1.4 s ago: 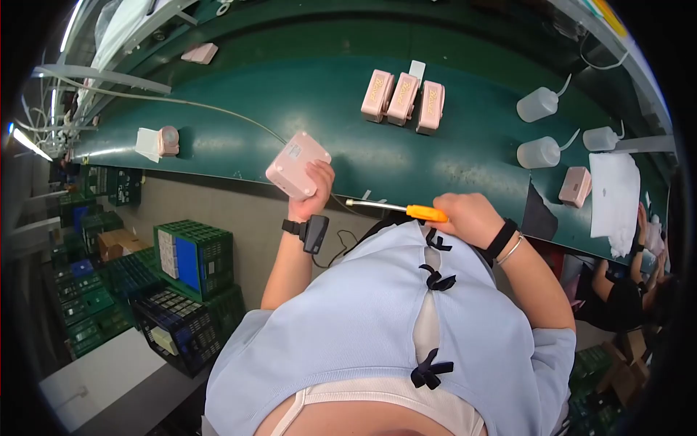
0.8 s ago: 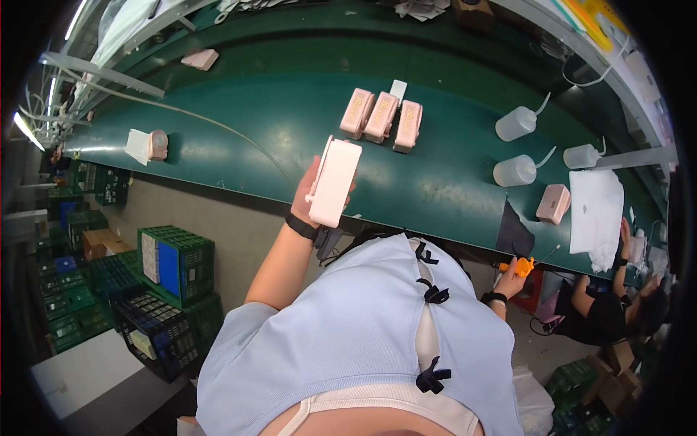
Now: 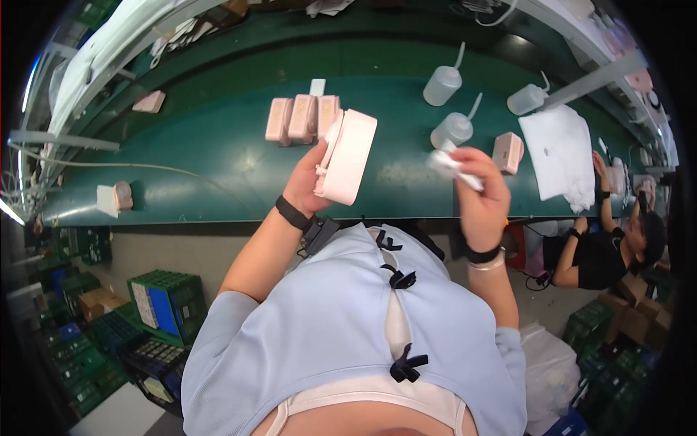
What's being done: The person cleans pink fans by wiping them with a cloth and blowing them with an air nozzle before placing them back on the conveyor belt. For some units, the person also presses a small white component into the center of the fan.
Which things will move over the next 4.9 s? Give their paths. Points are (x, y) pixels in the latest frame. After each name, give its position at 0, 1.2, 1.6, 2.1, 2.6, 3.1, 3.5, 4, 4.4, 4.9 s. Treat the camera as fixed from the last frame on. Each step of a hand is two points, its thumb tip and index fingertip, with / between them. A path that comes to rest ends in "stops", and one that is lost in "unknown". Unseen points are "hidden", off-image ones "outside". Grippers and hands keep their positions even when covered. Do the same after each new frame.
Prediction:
pink fan: (346, 156) (348, 135) (312, 129) (261, 173) (258, 163) (263, 135) (295, 128) (305, 137) (312, 140) (309, 146)
white wiping cloth: (450, 166) (407, 209) (366, 178) (365, 105) hidden hidden hidden hidden hidden hidden
white and green sponge block: (317, 87) (317, 87) (317, 87) (317, 87) (320, 82) (282, 131) (290, 138) (314, 101) (323, 103) (393, 132)
left hand: (312, 137)/(349, 138) (313, 118)/(351, 114) (293, 122)/(329, 117) (242, 182)/(268, 169) (243, 181)/(265, 171) (248, 140)/(273, 125) (278, 133)/(305, 120) (290, 137)/(313, 125) (297, 137)/(319, 130) (282, 143)/(313, 135)
right hand: (457, 177)/(457, 160) (401, 207)/(389, 208) (378, 207)/(358, 212) (361, 109)/(355, 100) (332, 88)/(320, 79) (298, 164)/(280, 134) (303, 162)/(284, 130) (320, 116)/(316, 85) (328, 118)/(323, 89) (394, 140)/(400, 128)

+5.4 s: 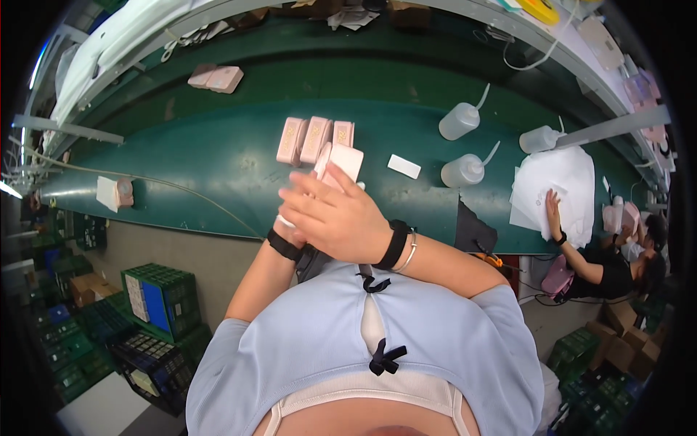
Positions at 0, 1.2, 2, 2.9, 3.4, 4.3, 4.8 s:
pink fan: (341, 167) (378, 152) (511, 181) stops
white wiping cloth: (286, 221) (405, 213) hidden (468, 267) (458, 246) (456, 272) (450, 288)
pink fan: (225, 78) (225, 78) (225, 78) (272, 71) (253, 130) (270, 154) (270, 154)
pink fan: (202, 77) (202, 77) (202, 77) (202, 77) (202, 77) (202, 77) (303, 39)
left hand: (303, 172)/(332, 167) (341, 142)/(364, 135) (326, 195)/(326, 180) (276, 76)/(277, 84) (248, 150)/(266, 147) (267, 77)/(270, 86) (270, 56)/(281, 61)
right hand: (311, 220)/(293, 213) (387, 211)/(398, 173) (511, 197)/(504, 186) (479, 249)/(472, 245) (466, 222)/(460, 221) (469, 250)/(465, 248) (465, 268)/(472, 268)

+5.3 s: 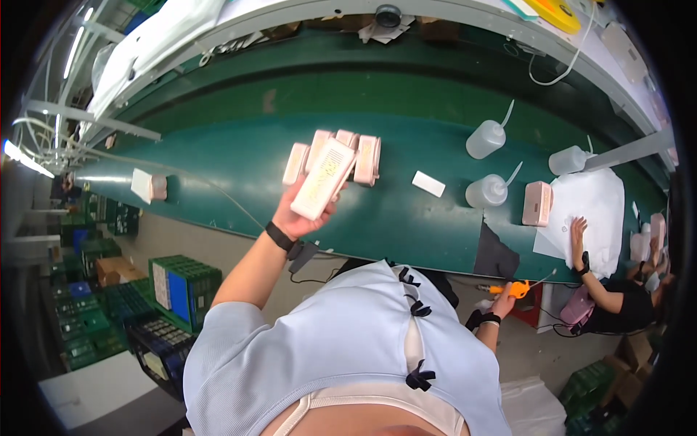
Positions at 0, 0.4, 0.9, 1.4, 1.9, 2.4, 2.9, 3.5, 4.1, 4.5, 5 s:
orange air nozzle gun: (518, 289) (481, 289) (360, 262) (332, 268) (349, 262) (359, 275) (509, 289) stops
white wiping cloth: hidden hidden hidden hidden hidden hidden hidden (468, 299) (479, 307) (491, 274) (500, 240)
pink fan: (323, 179) (308, 224) (273, 241) (263, 242) (258, 239) (247, 223) (286, 202) (354, 191) (498, 253) (525, 211) (527, 203)
left hand: (302, 175)/(337, 174) (304, 218)/(310, 207) (278, 235)/(278, 224) (269, 243)/(270, 219) (261, 244)/(277, 229) (240, 228)/(236, 214) (285, 206)/(310, 201) (341, 195)/(369, 193) (455, 233)/(463, 215) (420, 213)/(418, 190) (478, 210)/(476, 171)
right hand: (510, 284)/(506, 285) (485, 279)/(489, 268) (396, 265)/(412, 250) (381, 270)/(398, 252) (386, 260)/(403, 245) (393, 277)/(405, 263) (505, 276)/(507, 276) (484, 277)/(481, 276) (489, 267)/(495, 257) (516, 221)/(526, 221) (519, 235)/(520, 230)

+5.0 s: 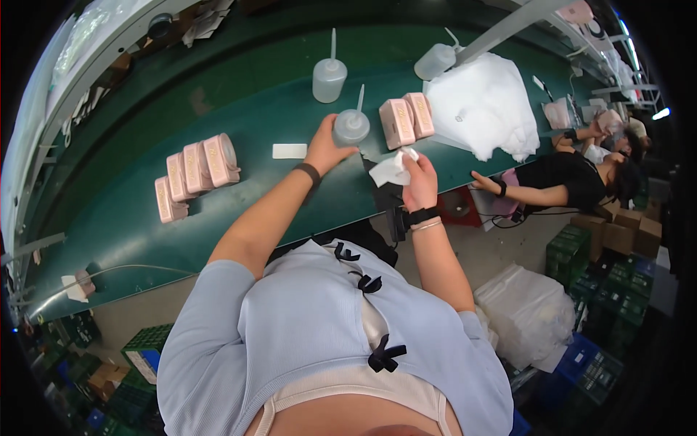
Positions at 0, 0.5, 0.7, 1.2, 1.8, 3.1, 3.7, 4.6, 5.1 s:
white wiping cloth: (391, 169) (384, 140) (368, 139) (385, 148) (384, 177) (276, 211) (322, 147) (280, 245) (230, 169)
translucent squeeze bottle: (351, 128) (325, 190) (312, 195) (314, 141) (309, 103) stops
pink fan: (221, 159) (221, 159) (221, 159) (221, 159) hidden (248, 231) (250, 219) (179, 196) (185, 215)
left hand: (354, 150)/(335, 115) (325, 203)/(327, 171) (313, 208)/(315, 178) (320, 160)/(313, 126) (245, 144)/(218, 125) (265, 246)/(245, 205) (222, 207)/(237, 175) (188, 180)/(201, 165) (197, 191)/(230, 166)
right hand: (408, 155)/(408, 150) (397, 120)/(394, 111) (380, 118)/(377, 108) (396, 125)/(391, 117) (388, 166)/(384, 163) (295, 241)/(273, 228) (316, 166)/(307, 147) (305, 235)/(291, 234) (274, 171)/(253, 157)

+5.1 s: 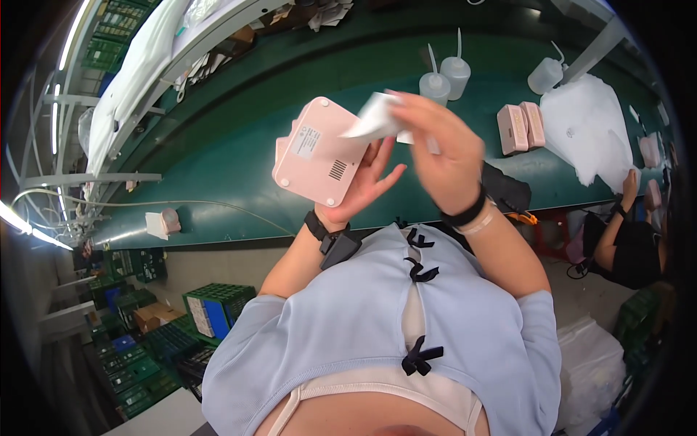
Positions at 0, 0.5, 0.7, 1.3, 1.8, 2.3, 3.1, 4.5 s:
orange air nozzle gun: (525, 217) (525, 217) (525, 217) (538, 219) (398, 220) (398, 220) (531, 242) (406, 177)
white wiping cloth: (376, 118) (324, 216) (442, 217) hidden hidden hidden hidden hidden
pink fan: (320, 152) (322, 149) (324, 150) (332, 198) (313, 197) (323, 199) (476, 140) (493, 130)
pink fan: (323, 135) (323, 135) (323, 135) (323, 135) (323, 135) (323, 135) (323, 135) (334, 180)
left hand: (331, 140)/(367, 124) (319, 147)/(342, 119) (318, 147)/(343, 135) (329, 185)/(320, 177) (326, 201)/(317, 179) (322, 195)/(337, 191) (476, 138)/(458, 114) (324, 175)/(328, 160)
right hand: (414, 129)/(399, 110) (364, 209)/(347, 203) (460, 211)/(455, 213) (532, 211)/(535, 211) (429, 215)/(436, 204) (430, 220)/(442, 210) (511, 254)/(518, 247) (440, 204)/(457, 187)

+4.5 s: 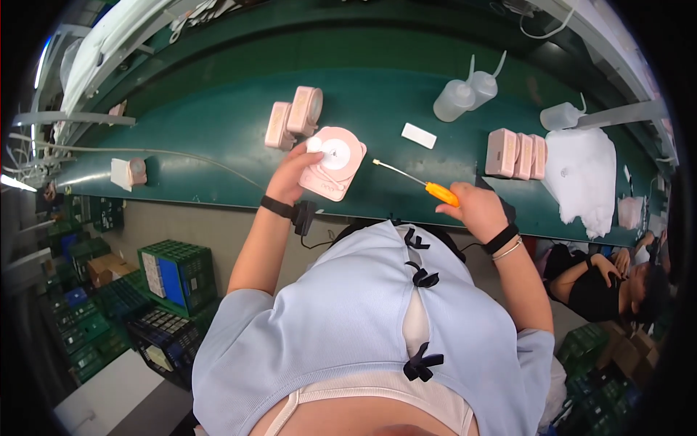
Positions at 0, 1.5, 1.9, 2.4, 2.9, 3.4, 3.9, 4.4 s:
orange air nozzle gun: (441, 194) (495, 245) (500, 239) stops
white wiping cloth: hidden hidden (461, 250) hidden hidden hidden (381, 132) (393, 165)
pink fan: (332, 163) (332, 173) (334, 165) (304, 162) (291, 151) (296, 150) (331, 135) (353, 144)
small white round cap: (314, 144) (358, 86) (358, 86) (358, 86) (360, 89) (364, 90) (352, 99) (352, 122)
left hand: (323, 156)/(328, 139) (321, 166)/(334, 161) (325, 161)/(337, 156) (296, 153)/(301, 143) (273, 137)/(284, 132) (277, 134)/(292, 129) (314, 118)/(331, 111) (343, 129)/(346, 116)
right hand: (438, 213)/(457, 199) (488, 231)/(492, 234) (468, 229)/(465, 232) (370, 104)/(376, 100) (365, 93)/(369, 91) (367, 93)/(369, 89) (369, 113)/(367, 104) (375, 139)/(374, 130)

